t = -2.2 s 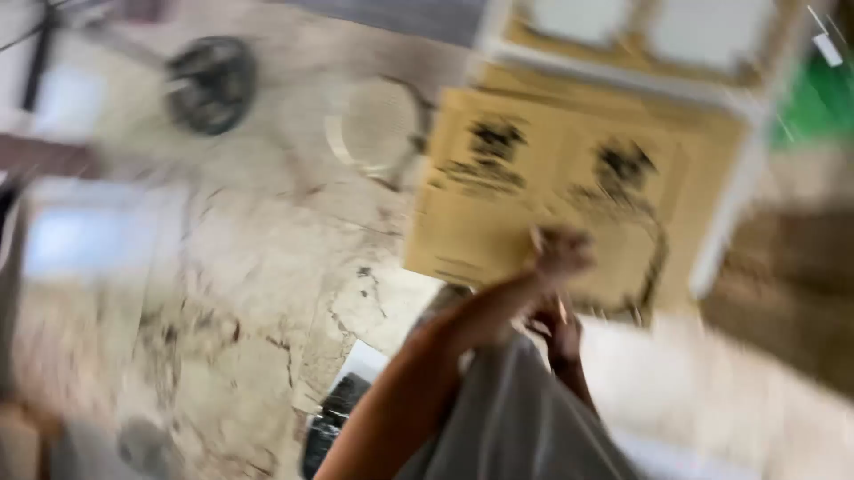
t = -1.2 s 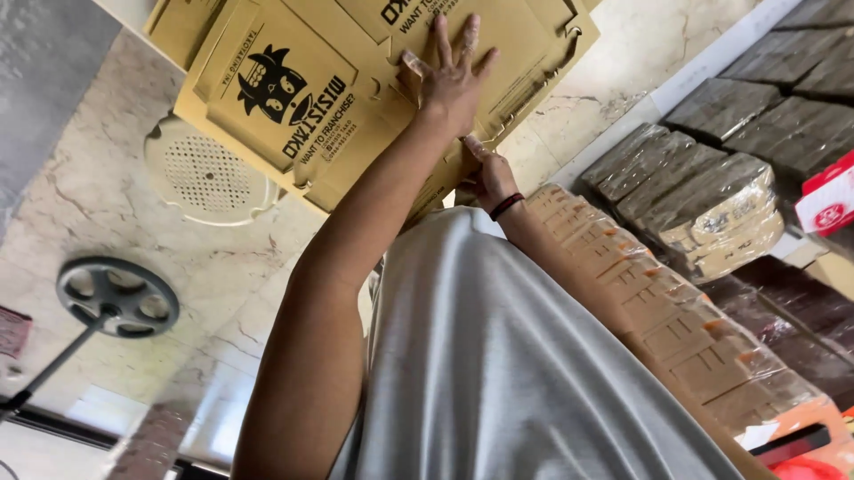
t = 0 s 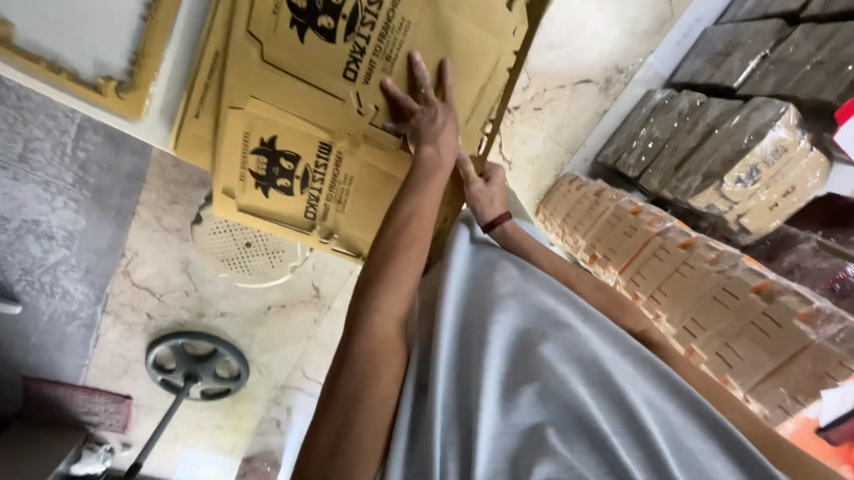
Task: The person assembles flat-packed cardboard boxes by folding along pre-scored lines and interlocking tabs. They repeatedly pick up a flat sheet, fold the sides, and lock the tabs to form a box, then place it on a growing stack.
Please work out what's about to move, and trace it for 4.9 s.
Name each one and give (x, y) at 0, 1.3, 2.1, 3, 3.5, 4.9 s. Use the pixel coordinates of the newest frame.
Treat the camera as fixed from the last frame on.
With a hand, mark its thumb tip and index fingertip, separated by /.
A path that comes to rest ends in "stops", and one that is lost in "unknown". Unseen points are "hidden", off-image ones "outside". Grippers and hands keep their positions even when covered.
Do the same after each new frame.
printed cardboard box blank: (390, 43) outside (430, 64) outside outside outside
large die-cut cardboard sheet: (363, 117) (381, 104) (363, 138) (370, 144) (367, 112) (360, 123)
left hand: (446, 141)/(443, 60) (527, 90)/(506, 77) (527, 132)/(515, 125) (550, 81)/(535, 85) (537, 65)/(534, 61) (398, 277)/(388, 268)
right hand: (459, 153)/(478, 180) outside/(560, 7) (496, 59)/(492, 69) outside outside (495, 106)/(492, 119)

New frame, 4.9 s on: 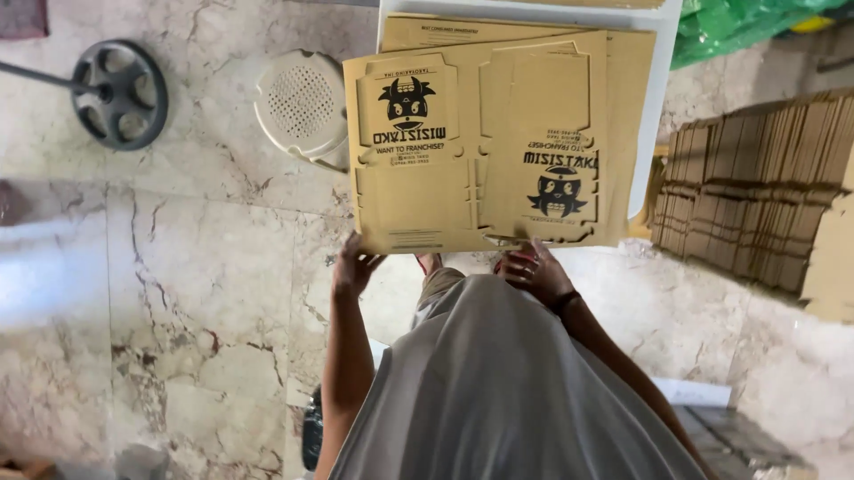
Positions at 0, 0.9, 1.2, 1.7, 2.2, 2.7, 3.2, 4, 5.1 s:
large die-cut cardboard sheet: (474, 147) (484, 147) (488, 152) (477, 164) (480, 157) (466, 157) (471, 162) (480, 164) (478, 158)
left hand: (359, 230)/(358, 222) (371, 219)/(360, 205) (416, 198)/(401, 177) (479, 199)/(473, 164) (457, 227)/(455, 170) (447, 228)/(451, 174) (444, 229)/(453, 175) (472, 236)/(458, 178) (424, 226)/(457, 191)
right hand: (533, 238)/(519, 245) (482, 230)/(474, 229) (486, 224)/(460, 237) (466, 238)/(470, 237) (467, 235)/(474, 243) (467, 233)/(474, 244) (470, 234)/(477, 242) (471, 239)/(461, 258) (446, 228)/(432, 251)

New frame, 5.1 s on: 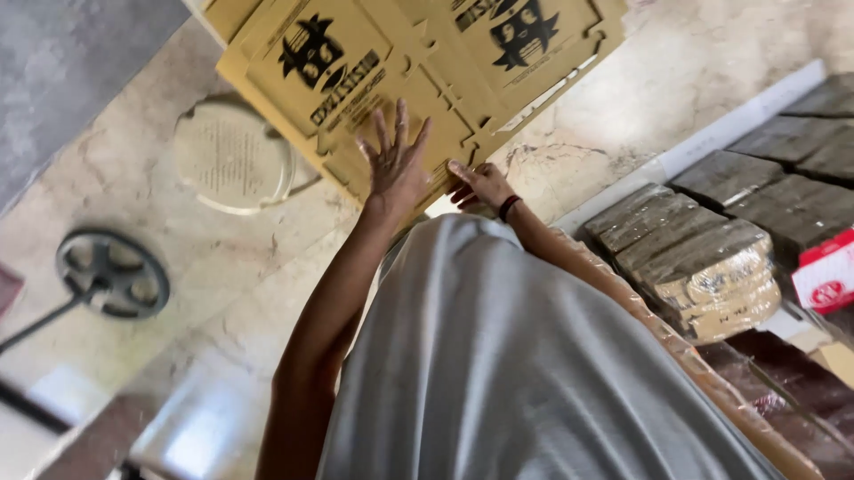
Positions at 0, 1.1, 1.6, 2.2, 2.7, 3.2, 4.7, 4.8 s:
large die-cut cardboard sheet: (420, 69) (415, 94) (393, 105) (382, 94) (391, 70) (393, 65) (419, 44) (416, 32)
left hand: (428, 177)/(428, 119) (381, 182)/(432, 176) (386, 191)/(429, 176) (385, 197)/(424, 164) (373, 193)/(421, 172) (372, 191)/(424, 173) (491, 177)/(492, 119) (509, 177)/(513, 118)
right hand: (449, 162)/(454, 192) (403, 207)/(404, 227) (395, 220)/(395, 226) (375, 221)/(368, 234) (377, 212)/(363, 223) (380, 207)/(368, 215) (468, 264)/(473, 254) (501, 267)/(506, 256)

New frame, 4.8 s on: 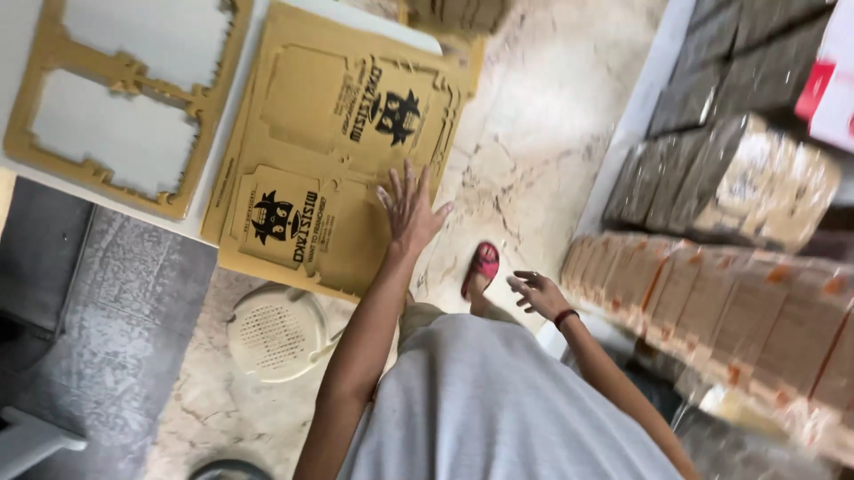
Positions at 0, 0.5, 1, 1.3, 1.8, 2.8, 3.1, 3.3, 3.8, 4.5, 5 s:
large die-cut cardboard sheet: (336, 160) (341, 168) (334, 165) (333, 160) (329, 157) (334, 173) (326, 174) (324, 174) (321, 176) (328, 162) (327, 167)
left hand: (453, 206)/(426, 166) (364, 283)/(320, 300) (375, 284)/(347, 296) (372, 285)/(354, 291) (363, 286)/(355, 287) (300, 136)/(272, 140) (269, 70)/(249, 59) (264, 74)/(248, 60) (269, 85)/(254, 57) (241, 140)/(212, 148) (354, 280)/(341, 282)
right hand: (511, 282)/(515, 273) (488, 108)/(503, 96) (446, 75)/(454, 52) (455, 66)/(453, 53) (450, 60)/(448, 48) (440, 62)/(448, 50) (438, 68)/(445, 57) (434, 64)/(440, 51) (390, 50)/(393, 33) (390, 40)/(392, 33) (391, 50)/(387, 41)

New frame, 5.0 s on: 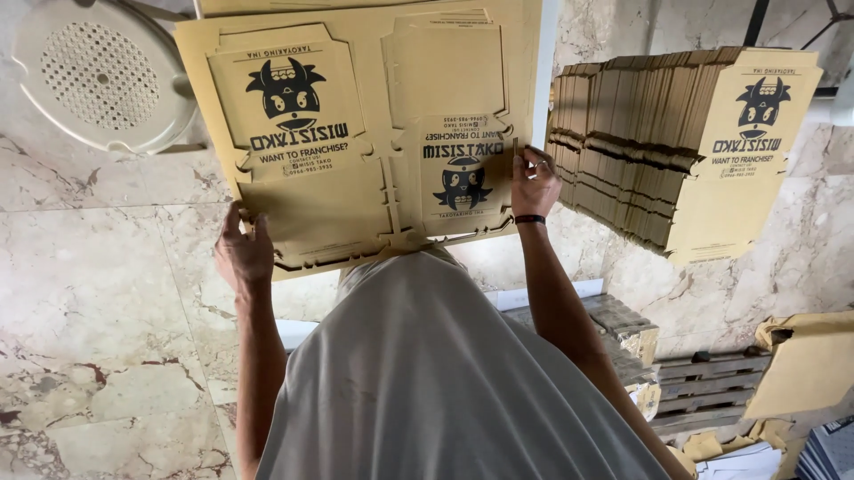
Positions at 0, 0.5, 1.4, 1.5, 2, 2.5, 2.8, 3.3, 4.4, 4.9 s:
left hand: (260, 211)/(248, 197) (253, 209)/(257, 210) (252, 211)/(259, 206) (254, 213)/(257, 204) (248, 218)/(252, 201) (247, 218)/(253, 204) (244, 219)/(240, 200) (250, 218)/(254, 210) (255, 222)/(255, 223) (250, 220)/(256, 219)
right hand: (516, 159)/(523, 153) (527, 160)/(526, 156) (540, 170)/(548, 158) (547, 169)/(555, 159) (580, 198)/(602, 193) (558, 176)/(582, 156) (544, 135)/(553, 125) (523, 149)/(526, 131) (518, 176)/(525, 162) (516, 178)/(524, 164)

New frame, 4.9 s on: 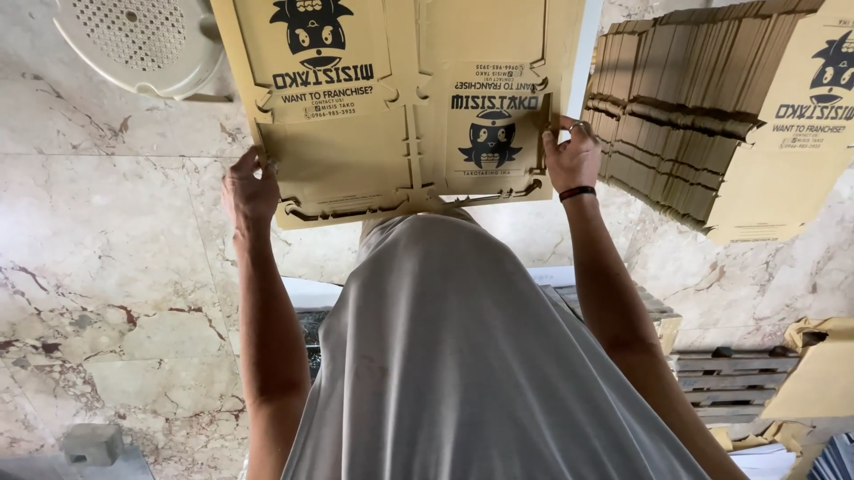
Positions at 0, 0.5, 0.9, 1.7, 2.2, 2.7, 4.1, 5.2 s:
left hand: (271, 163)/(276, 162) (273, 162)/(277, 160) (270, 161)/(274, 163) (272, 160)/(262, 140) (271, 162)/(271, 145) (267, 181)/(271, 148) (296, 180)/(241, 137) (479, 206)/(483, 217)
right hand: (549, 136)/(559, 120) (565, 133)/(572, 113) (556, 131)/(564, 116) (572, 138)/(579, 130) (552, 170)/(561, 169) (544, 161)/(563, 162) (519, 191)/(513, 197) (543, 125)/(578, 51)

